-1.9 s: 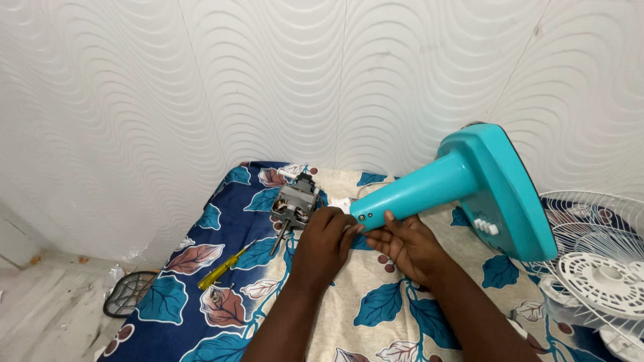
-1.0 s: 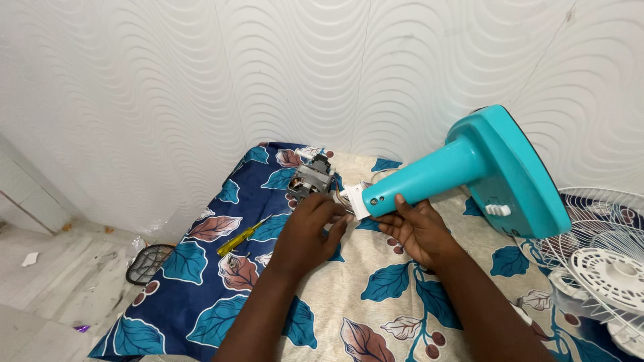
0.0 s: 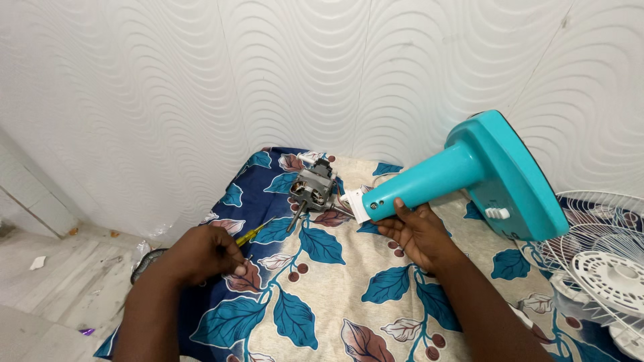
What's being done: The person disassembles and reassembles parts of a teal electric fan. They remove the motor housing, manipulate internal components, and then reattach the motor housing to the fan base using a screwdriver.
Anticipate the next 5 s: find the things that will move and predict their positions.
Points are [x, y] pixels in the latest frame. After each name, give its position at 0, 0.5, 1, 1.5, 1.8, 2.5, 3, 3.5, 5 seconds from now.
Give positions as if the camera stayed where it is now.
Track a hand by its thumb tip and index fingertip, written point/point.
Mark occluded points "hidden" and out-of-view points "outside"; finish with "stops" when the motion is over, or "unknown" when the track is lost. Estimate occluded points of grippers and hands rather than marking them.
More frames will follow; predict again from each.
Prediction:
left hand: [241, 270]/[241, 265] [257, 244]/[248, 242] [372, 240]/[369, 234] [371, 221]/[375, 212] [368, 220]/[373, 211] [355, 204]/[370, 204] [341, 186]/[367, 194] [349, 189]/[370, 197] [377, 206]/[371, 198]
right hand: [399, 201]/[399, 193] [399, 200]/[398, 192] [406, 197]/[402, 189] [410, 195]/[401, 186] [410, 196]/[402, 185] [414, 194]/[403, 185] [408, 194]/[399, 188] [406, 197]/[399, 192] [409, 200]/[413, 230]

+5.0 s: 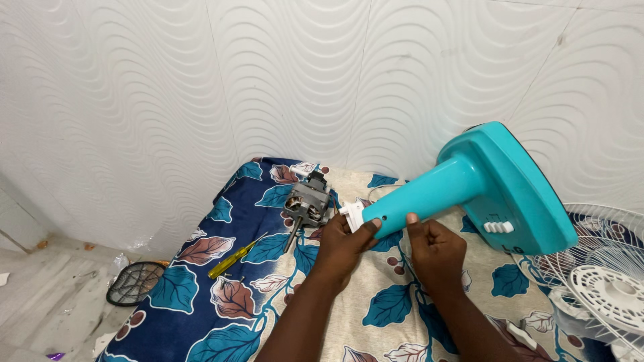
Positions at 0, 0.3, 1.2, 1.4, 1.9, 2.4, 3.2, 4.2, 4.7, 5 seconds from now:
yellow screwdriver: [236, 256] [236, 256] [236, 256] [236, 256] [231, 278] [315, 239] [419, 230] [415, 234] [414, 237] [410, 238]
left hand: [377, 221]/[369, 212] [376, 219]/[371, 211] [337, 208]/[362, 211] [340, 203]/[363, 211] [341, 202]/[363, 209] [346, 212]/[369, 213] [336, 202]/[368, 212] [376, 228]/[363, 207] stops
right hand: [409, 216]/[414, 245] [389, 233]/[398, 249] [267, 283]/[266, 264] [251, 290]/[230, 260] [245, 279]/[231, 275] [309, 250]/[317, 229] [407, 236]/[423, 219] [405, 237]/[419, 226] [401, 241]/[418, 227] [397, 239]/[405, 228]

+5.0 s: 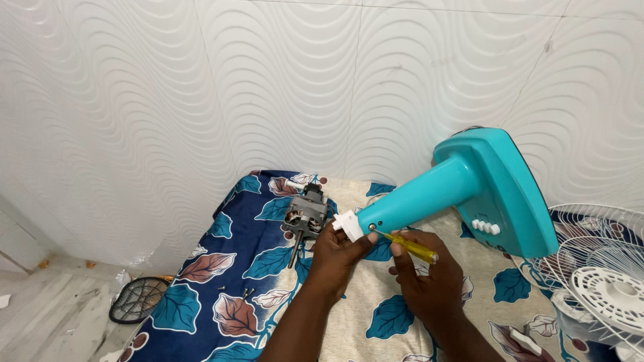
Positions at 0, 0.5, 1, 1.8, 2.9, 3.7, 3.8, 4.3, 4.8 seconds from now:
yellow screwdriver: [408, 245] [403, 246] [397, 255] [403, 246] [409, 251] [406, 248] [402, 251] [414, 256] [408, 249]
right hand: [394, 248]/[402, 236] [394, 252]/[408, 232] [375, 248]/[396, 247] [389, 247]/[399, 231] [390, 250]/[391, 234] [390, 251]/[401, 228] [387, 252]/[391, 238] [393, 249]/[409, 242] [391, 251]/[398, 235]

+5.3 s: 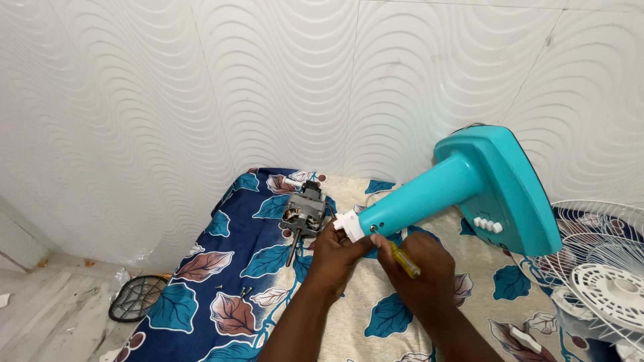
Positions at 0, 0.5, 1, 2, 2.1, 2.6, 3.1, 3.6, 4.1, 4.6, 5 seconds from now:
yellow screwdriver: [399, 256] [410, 262] [407, 245] [401, 249] [401, 252] [406, 262] [407, 250] [402, 252] [416, 256] [405, 260] [405, 256]
right hand: [376, 244]/[401, 263] [391, 252]/[402, 247] [394, 247]/[398, 234] [389, 252]/[396, 237] [384, 248]/[401, 252] [391, 257]/[404, 251] [393, 251]/[401, 238] [387, 253]/[399, 244] [401, 244]/[403, 256] [390, 261]/[396, 246] [388, 254]/[398, 238]

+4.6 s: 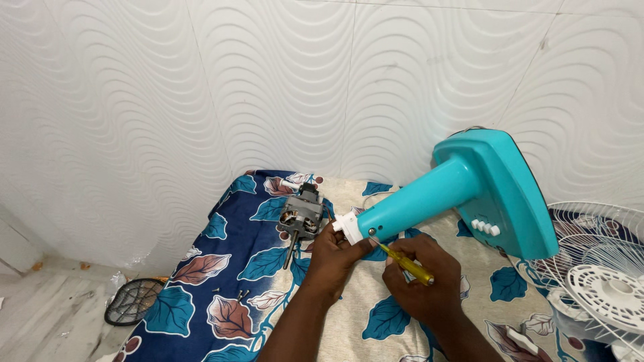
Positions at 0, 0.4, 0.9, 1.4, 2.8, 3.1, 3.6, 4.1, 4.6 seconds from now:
yellow screwdriver: [404, 261] [404, 257] [414, 261] [406, 267] [410, 260] [411, 254] [402, 259] [404, 256] [400, 249]
right hand: [389, 262]/[395, 248] [387, 256]/[397, 239] [396, 249]/[403, 257] [387, 260]/[392, 244] [394, 252]/[407, 250] [402, 245]/[403, 249] [389, 254]/[397, 248] [389, 250]/[399, 246] [383, 252]/[392, 236]

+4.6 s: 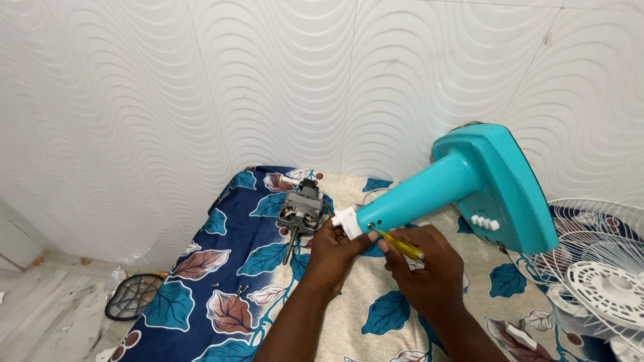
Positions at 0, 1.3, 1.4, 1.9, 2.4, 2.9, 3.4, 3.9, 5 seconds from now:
yellow screwdriver: [399, 244] [405, 248] [403, 247] [407, 251] [403, 255] [403, 250] [403, 246] [408, 259] [408, 254]
right hand: [383, 247]/[393, 232] [389, 248]/[397, 238] [389, 247]/[397, 236] [386, 242]/[398, 256] [389, 251]/[399, 241] [389, 251]/[395, 237] [388, 246]/[395, 234] [392, 250]/[408, 253] [382, 245]/[399, 260]

